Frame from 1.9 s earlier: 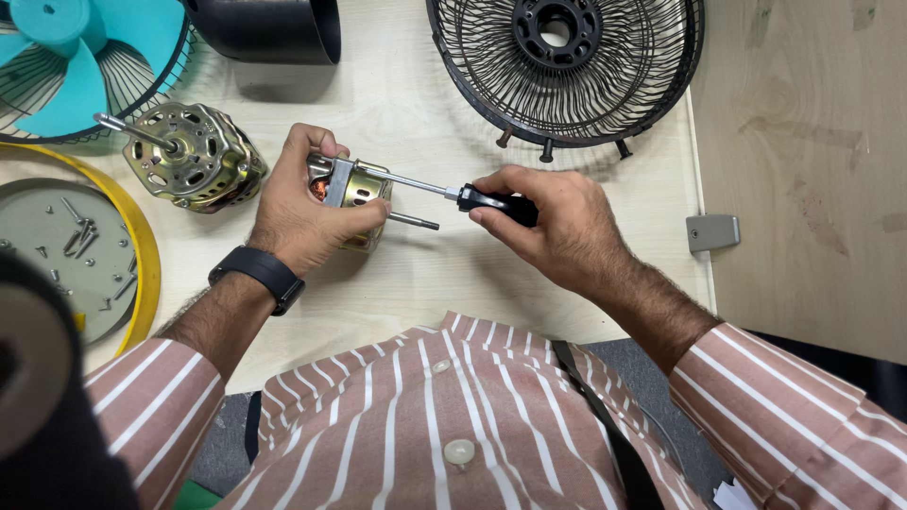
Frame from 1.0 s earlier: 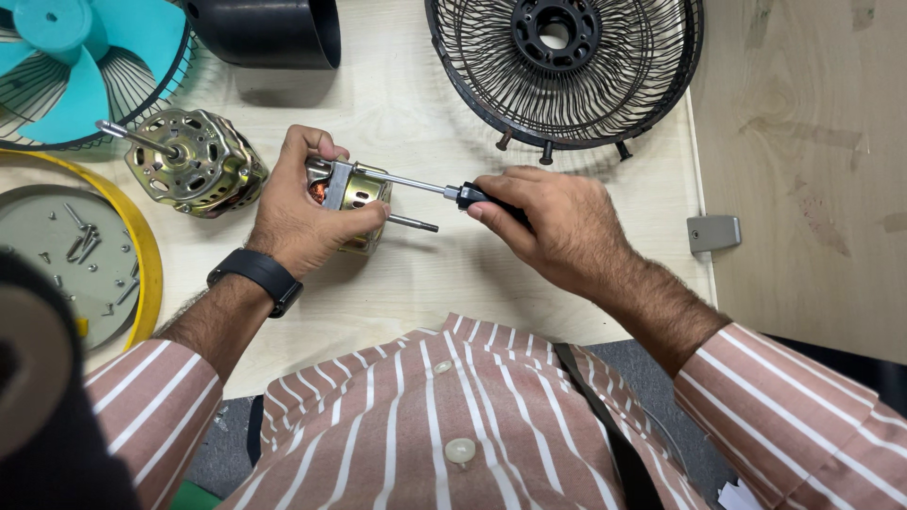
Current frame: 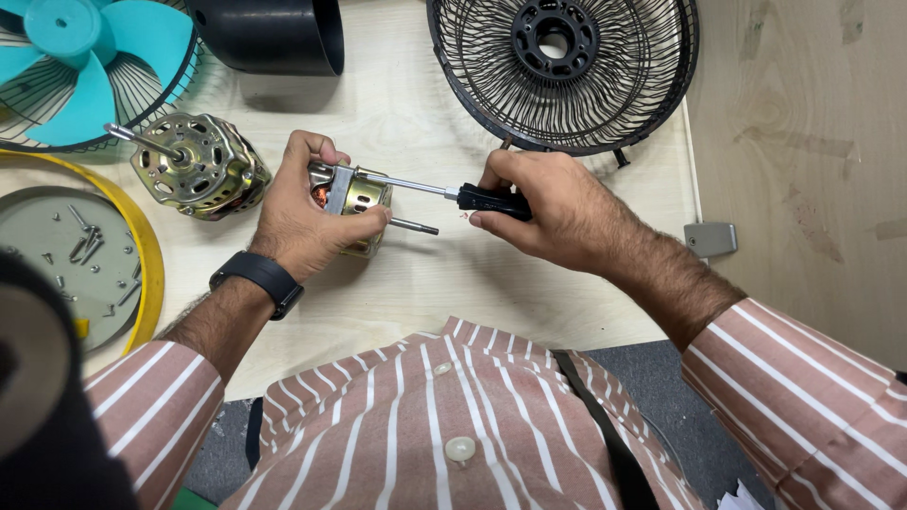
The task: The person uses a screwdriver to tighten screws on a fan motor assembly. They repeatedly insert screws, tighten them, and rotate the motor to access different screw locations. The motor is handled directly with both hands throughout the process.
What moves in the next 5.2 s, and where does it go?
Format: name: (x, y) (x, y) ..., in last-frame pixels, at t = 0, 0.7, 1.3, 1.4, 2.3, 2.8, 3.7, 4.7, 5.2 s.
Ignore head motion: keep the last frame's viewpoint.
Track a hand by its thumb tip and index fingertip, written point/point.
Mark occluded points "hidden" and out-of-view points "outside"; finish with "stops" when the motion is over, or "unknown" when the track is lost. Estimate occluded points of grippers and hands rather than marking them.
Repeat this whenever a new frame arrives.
brass-colored fan motor: (350, 210) (351, 209) (352, 211) (350, 213) (350, 212) (348, 208) (354, 197) (343, 128) (359, 135)
black-handled screwdriver: (458, 194) (458, 191) (455, 196) (454, 196) (453, 199) (451, 212) (486, 171) (471, 175) (471, 175)
left hand: (391, 210)/(343, 151) (395, 212)/(347, 148) (401, 214)/(351, 148) (400, 214)/(350, 148) (398, 217)/(351, 148) (393, 221)/(347, 148) (386, 227)/(325, 164) (288, 109)/(327, 97) (339, 199)/(314, 116)
right hand: (471, 221)/(488, 196) (470, 200)/(482, 203) (464, 196)/(485, 221) (466, 190)/(488, 226) (467, 218)/(482, 197) (462, 211)/(471, 240) (493, 237)/(516, 189) (412, 140)/(392, 164) (418, 150)/(396, 148)

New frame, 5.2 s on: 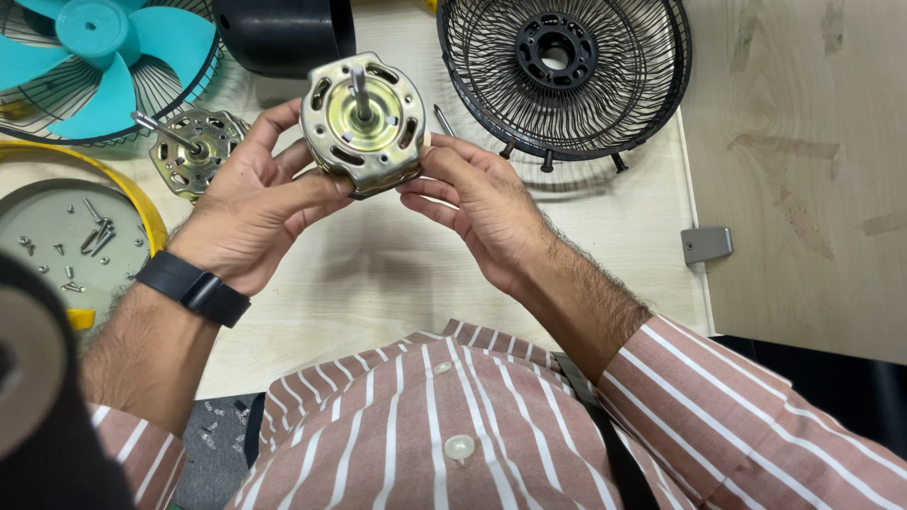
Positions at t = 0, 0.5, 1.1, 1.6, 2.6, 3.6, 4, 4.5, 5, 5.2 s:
brass-colored fan motor: (363, 127) (393, 160) (377, 217) (365, 195) (385, 198) (390, 196) (391, 198) (389, 193) (388, 198) (390, 204)
long metal screw: hidden hidden hidden hidden hidden hidden hidden (87, 229) (206, 182) (384, 175)
left hand: (341, 192)/(318, 107) (386, 214)/(346, 131) (369, 176)/(353, 178) (354, 174)/(331, 183) (397, 232)/(346, 163) (90, 247)/(76, 242) (102, 240)/(92, 252) (89, 238)/(78, 251) (233, 172)/(224, 166) (371, 178)/(366, 167)
right hand: (422, 144)/(400, 141) (386, 180)/(414, 138) (381, 258)/(388, 168) (408, 214)/(409, 177) (412, 248)/(421, 157) (392, 250)/(406, 157) (391, 250)/(406, 157) (390, 247)/(405, 152) (397, 203)/(407, 144) (401, 189)/(404, 170)

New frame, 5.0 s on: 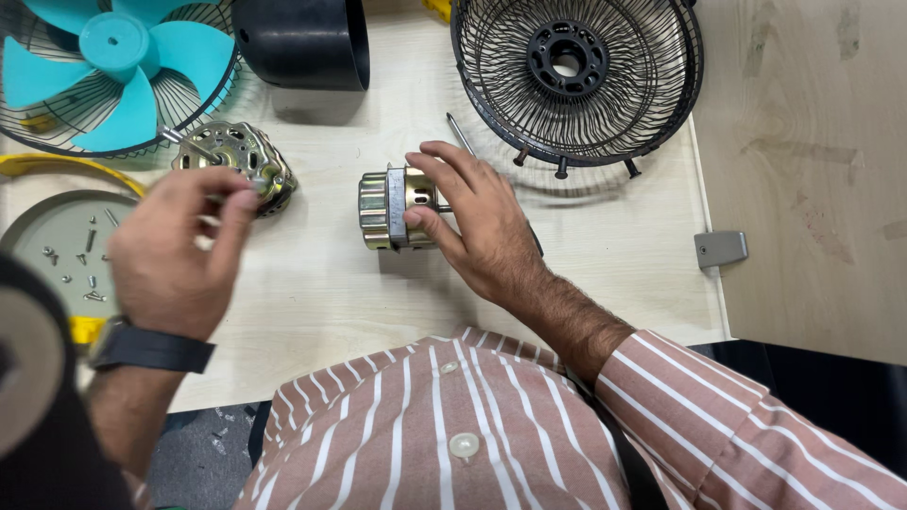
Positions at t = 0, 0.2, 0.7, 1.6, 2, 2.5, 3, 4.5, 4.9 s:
long metal screw: (227, 197) (394, 187) (394, 176) (413, 172) (414, 170) (414, 174) (420, 171) (396, 169) (396, 168)
left hand: (252, 187)/(244, 182) (382, 190)/(377, 179) (407, 181)/(392, 164) (415, 194)/(382, 188) (416, 190)/(384, 184) (414, 193)/(381, 182) (412, 190)/(380, 182) (380, 179)/(359, 159) (156, 214)/(156, 217)
right hand: (407, 213)/(416, 156) (411, 200)/(413, 181) (427, 182)/(435, 177) (428, 177)/(433, 174) (432, 177)/(428, 175) (427, 185)/(437, 185) (426, 196)/(443, 172) (385, 242)/(422, 179) (390, 236)/(419, 177)

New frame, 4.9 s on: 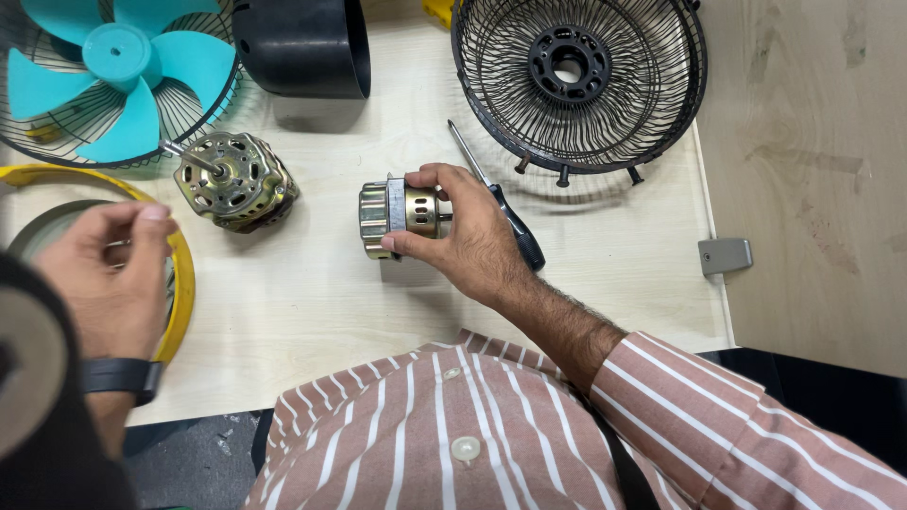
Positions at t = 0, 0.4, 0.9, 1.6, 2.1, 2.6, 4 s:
small metal nut: hidden hidden (113, 268) (361, 178) (380, 178) (380, 177) (382, 185)
left hand: (159, 222)/(160, 225) (126, 278)/(109, 282) (113, 269)/(102, 284) (360, 173)/(353, 175) (376, 181)/(365, 184) (374, 178)/(367, 192) (377, 187)/(364, 194)

